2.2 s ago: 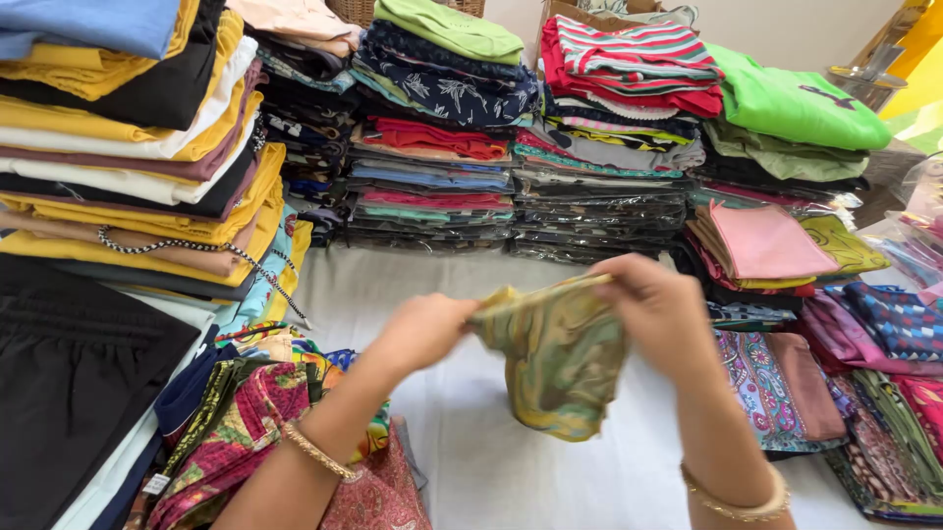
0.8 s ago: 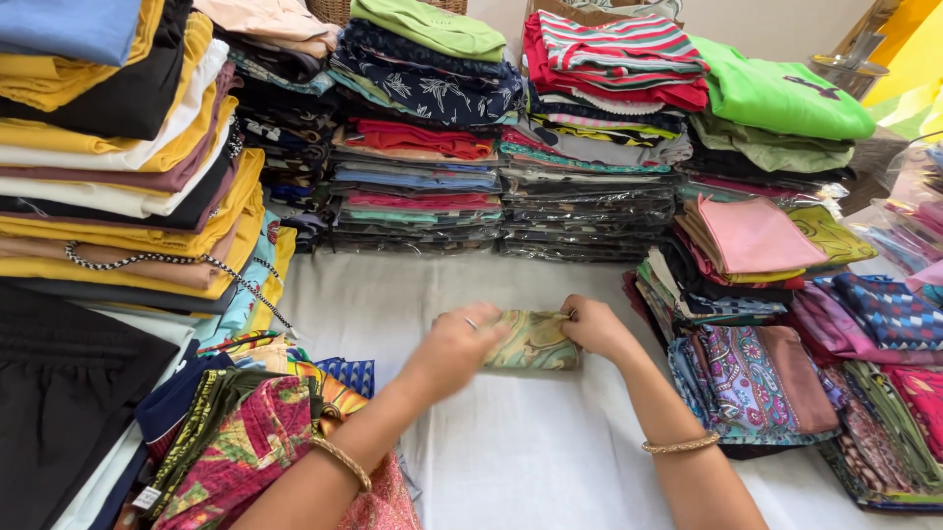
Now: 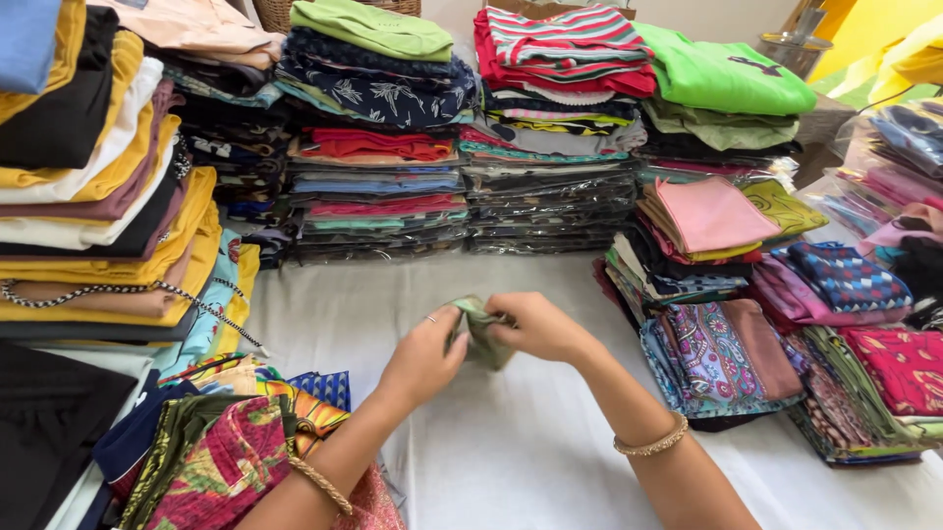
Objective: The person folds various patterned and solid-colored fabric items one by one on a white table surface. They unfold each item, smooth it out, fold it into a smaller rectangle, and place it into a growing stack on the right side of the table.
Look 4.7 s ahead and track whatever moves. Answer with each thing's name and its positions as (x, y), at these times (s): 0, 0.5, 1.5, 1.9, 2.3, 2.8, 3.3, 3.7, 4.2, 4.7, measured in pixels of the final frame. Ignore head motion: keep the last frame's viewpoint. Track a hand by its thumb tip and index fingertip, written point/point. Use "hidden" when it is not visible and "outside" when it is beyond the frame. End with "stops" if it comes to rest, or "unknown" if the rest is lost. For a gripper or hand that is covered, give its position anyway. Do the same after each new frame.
green and yellow patterned cloth: (480, 331) (490, 361) (691, 205) (713, 218) stops
blue dotted cloth: (323, 389) (323, 389) (323, 389) (323, 389) (323, 389) (378, 286) (514, 312) (499, 298) (489, 333) (447, 422)
left hand: (464, 335)/(459, 315) (471, 326)/(483, 324) (456, 327)/(462, 295) (384, 271)/(393, 243) (324, 367)/(331, 345) (368, 235)/(372, 222) (517, 333)/(509, 272) (425, 282)/(431, 277) (460, 296)/(470, 285) (459, 309)/(448, 300)
right hand: (497, 329)/(493, 316) (489, 336)/(475, 294) (700, 237)/(686, 205) (692, 233)/(682, 225) (674, 184)/(678, 169) (505, 267)/(494, 227) (497, 283)/(507, 287) (561, 298)/(568, 290) (524, 299)/(511, 267) (486, 309)/(487, 265)

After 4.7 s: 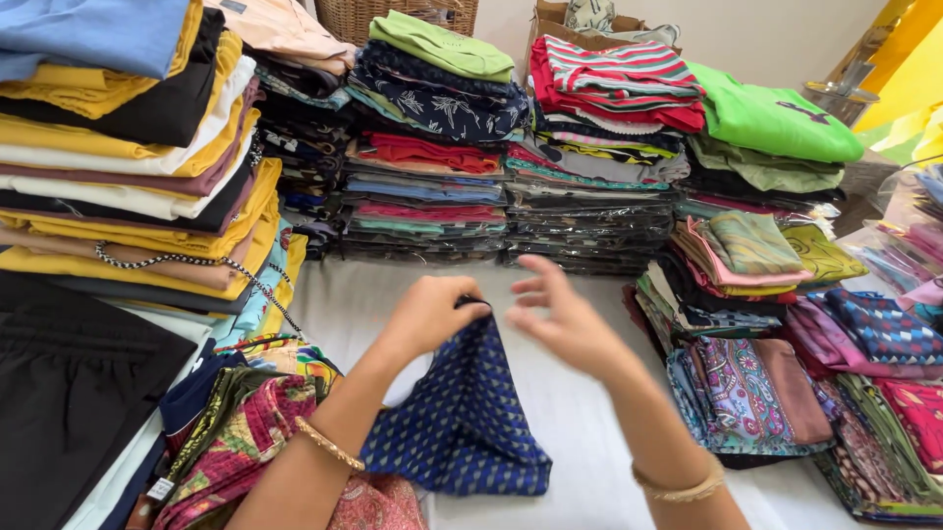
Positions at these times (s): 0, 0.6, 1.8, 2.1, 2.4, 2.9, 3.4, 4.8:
blue dotted cloth: (464, 415) (516, 364) (524, 366) (527, 368) (530, 362) (524, 368) (528, 357) (599, 263)
left hand: (486, 308)/(476, 299) (441, 287)/(447, 257) (473, 319)/(466, 310) (472, 323)/(483, 311) (521, 388)/(524, 351) (495, 365)/(483, 330) (517, 380)/(514, 344) (455, 336)/(455, 308)
right hand: (513, 309)/(517, 269) (581, 298)/(582, 279) (583, 361)/(585, 354) (577, 362)/(590, 357) (596, 356)/(599, 337) (557, 352)/(565, 328) (567, 359)/(571, 355) (630, 260)/(645, 249)

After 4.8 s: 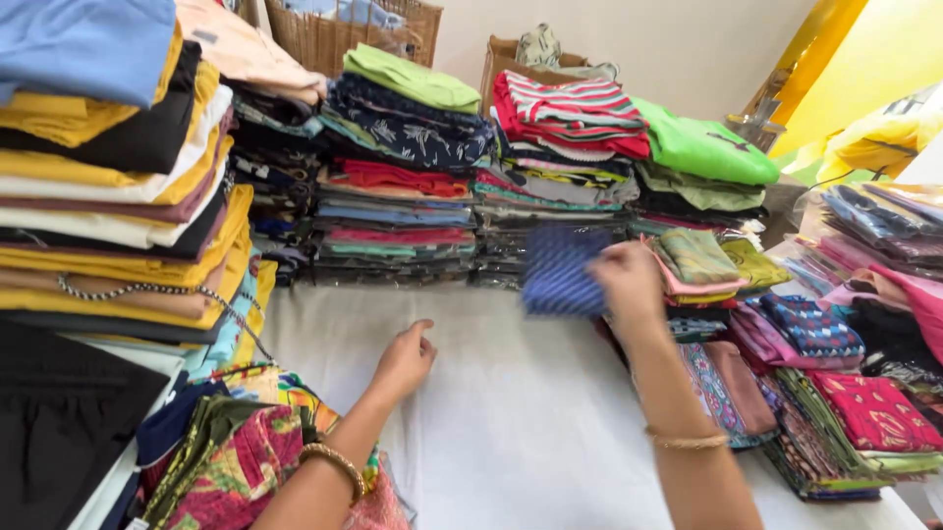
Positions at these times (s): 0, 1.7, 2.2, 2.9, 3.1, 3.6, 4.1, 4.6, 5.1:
blue dotted cloth: (564, 271) (724, 256) stops
orange flower and zebra-striped scarf: (302, 400) (342, 327) (487, 331) (471, 377) (471, 379) (456, 382) (474, 356) (473, 346) (475, 354)
left hand: (430, 348)/(429, 321) (353, 274)/(358, 272) (545, 181)/(551, 166) (384, 315)/(380, 307) (382, 389)/(382, 354) (457, 365)/(467, 330) (290, 266)/(311, 251) (268, 256)/(277, 247) (255, 243)/(265, 212)
right hand: (594, 266)/(606, 256) (727, 246)/(722, 235) (483, 329)/(475, 303) (611, 289)/(608, 273) (581, 313)/(570, 288) (513, 370)/(503, 361) (627, 308)/(612, 288) (652, 277)/(642, 266) (632, 339)/(621, 335)

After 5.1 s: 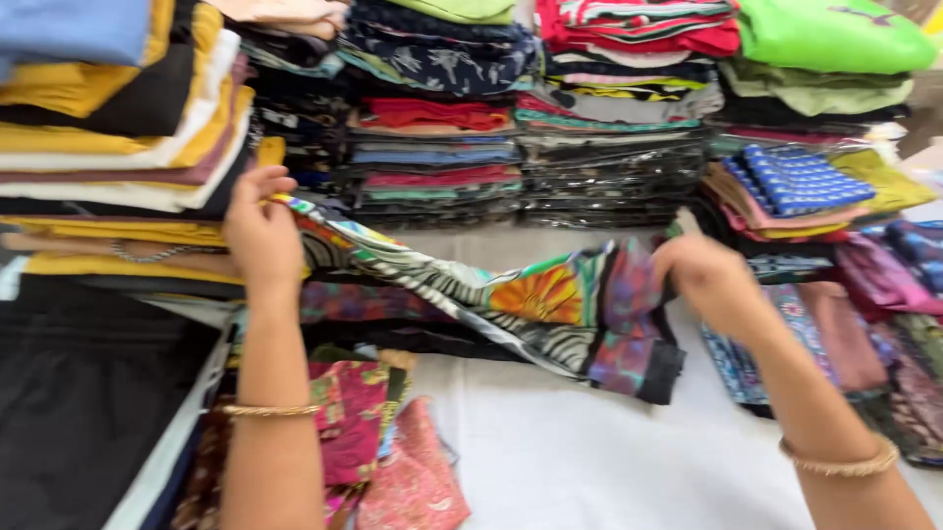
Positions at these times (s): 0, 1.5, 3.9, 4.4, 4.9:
orange flower and zebra-striped scarf: (494, 306) (468, 307) (525, 224) (517, 366) (503, 412)
left hand: (274, 205)/(278, 174) (258, 207)/(264, 179) (16, 240)/(20, 216) (120, 432)/(161, 419) (197, 420)/(216, 403)
right hand: (674, 285)/(661, 281) (632, 391)/(626, 371) unknown

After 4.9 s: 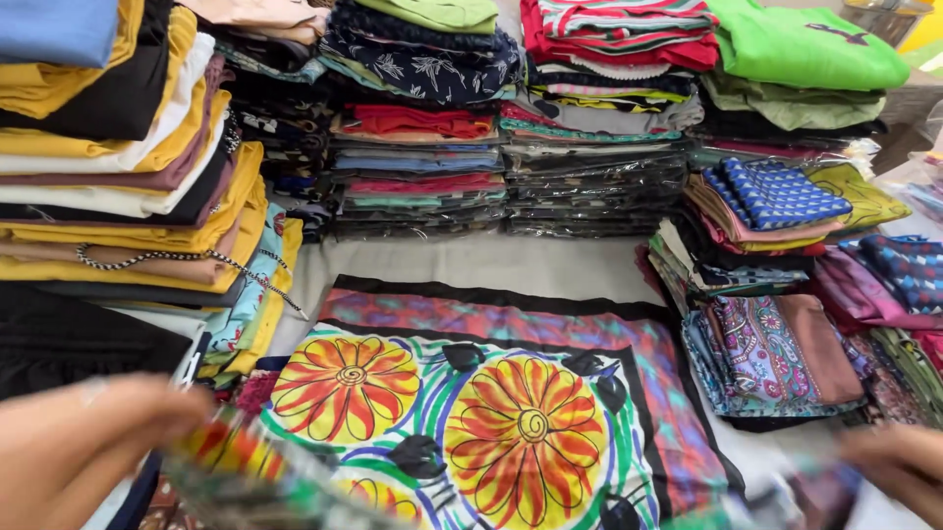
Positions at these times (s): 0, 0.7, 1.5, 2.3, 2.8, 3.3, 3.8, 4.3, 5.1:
orange flower and zebra-striped scarf: (494, 420) (504, 378) (464, 231) (479, 336) (480, 318) (477, 321) (462, 321) (403, 316) (532, 318)
left hand: (185, 426)/(205, 409) (348, 283)/(352, 282) (249, 170)/(251, 151) (315, 302)/(321, 287) (417, 308)/(418, 287) (376, 316)/(360, 285) (341, 257)/(348, 266) (334, 257)/(336, 263) (484, 361)/(481, 315)
right hand: (860, 470)/(849, 449) (645, 301)/(643, 292) (701, 203)/(698, 181) (631, 318)/(622, 307) (557, 312)/(556, 283) (602, 303)/(624, 275) (561, 246)/(564, 243) (427, 255)/(437, 248) (589, 291)/(594, 273)

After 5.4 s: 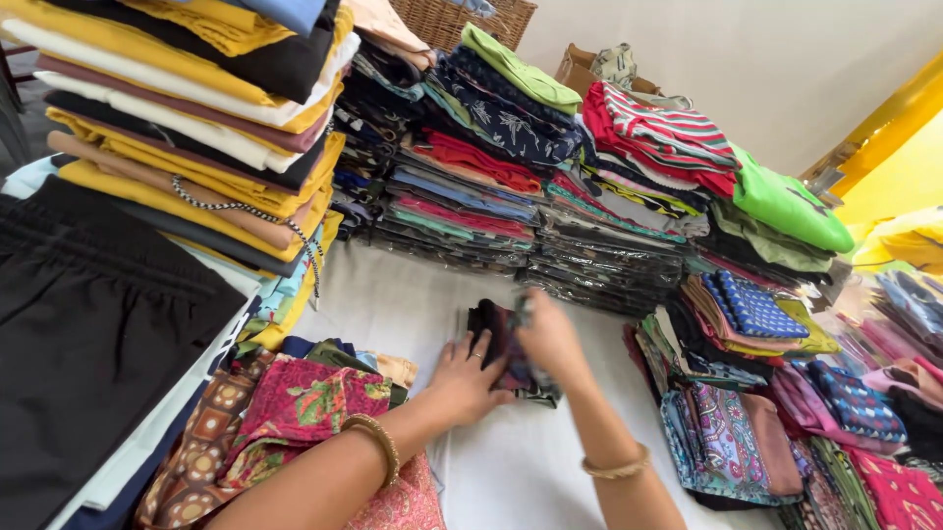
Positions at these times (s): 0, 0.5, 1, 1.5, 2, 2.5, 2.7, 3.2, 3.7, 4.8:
orange flower and zebra-striped scarf: (516, 350) (505, 354) (502, 351) (540, 355) (775, 432) (775, 427) (766, 422) (775, 443) stops
maroon floral cloth: (309, 405) (309, 405) (309, 405) (309, 405) (309, 405) (309, 405) (309, 405) (309, 405) (469, 383) (623, 299)
left hand: (512, 398)/(505, 355) (472, 351)/(466, 319) (455, 364)/(471, 341) (472, 366)/(481, 337) (481, 370)/(490, 340) (484, 375)/(495, 344) (483, 372)/(494, 342) (414, 333)/(413, 323) (484, 329)/(500, 322) (532, 213)/(554, 210)
right hand: (522, 327)/(528, 293) (491, 356)/(482, 328) (525, 333)/(549, 319) (545, 344)/(543, 322) (776, 442)/(782, 427) (799, 448)/(833, 441) (815, 435)/(849, 414) (727, 347)/(736, 315) (653, 352)/(642, 307) (729, 305)/(738, 297)

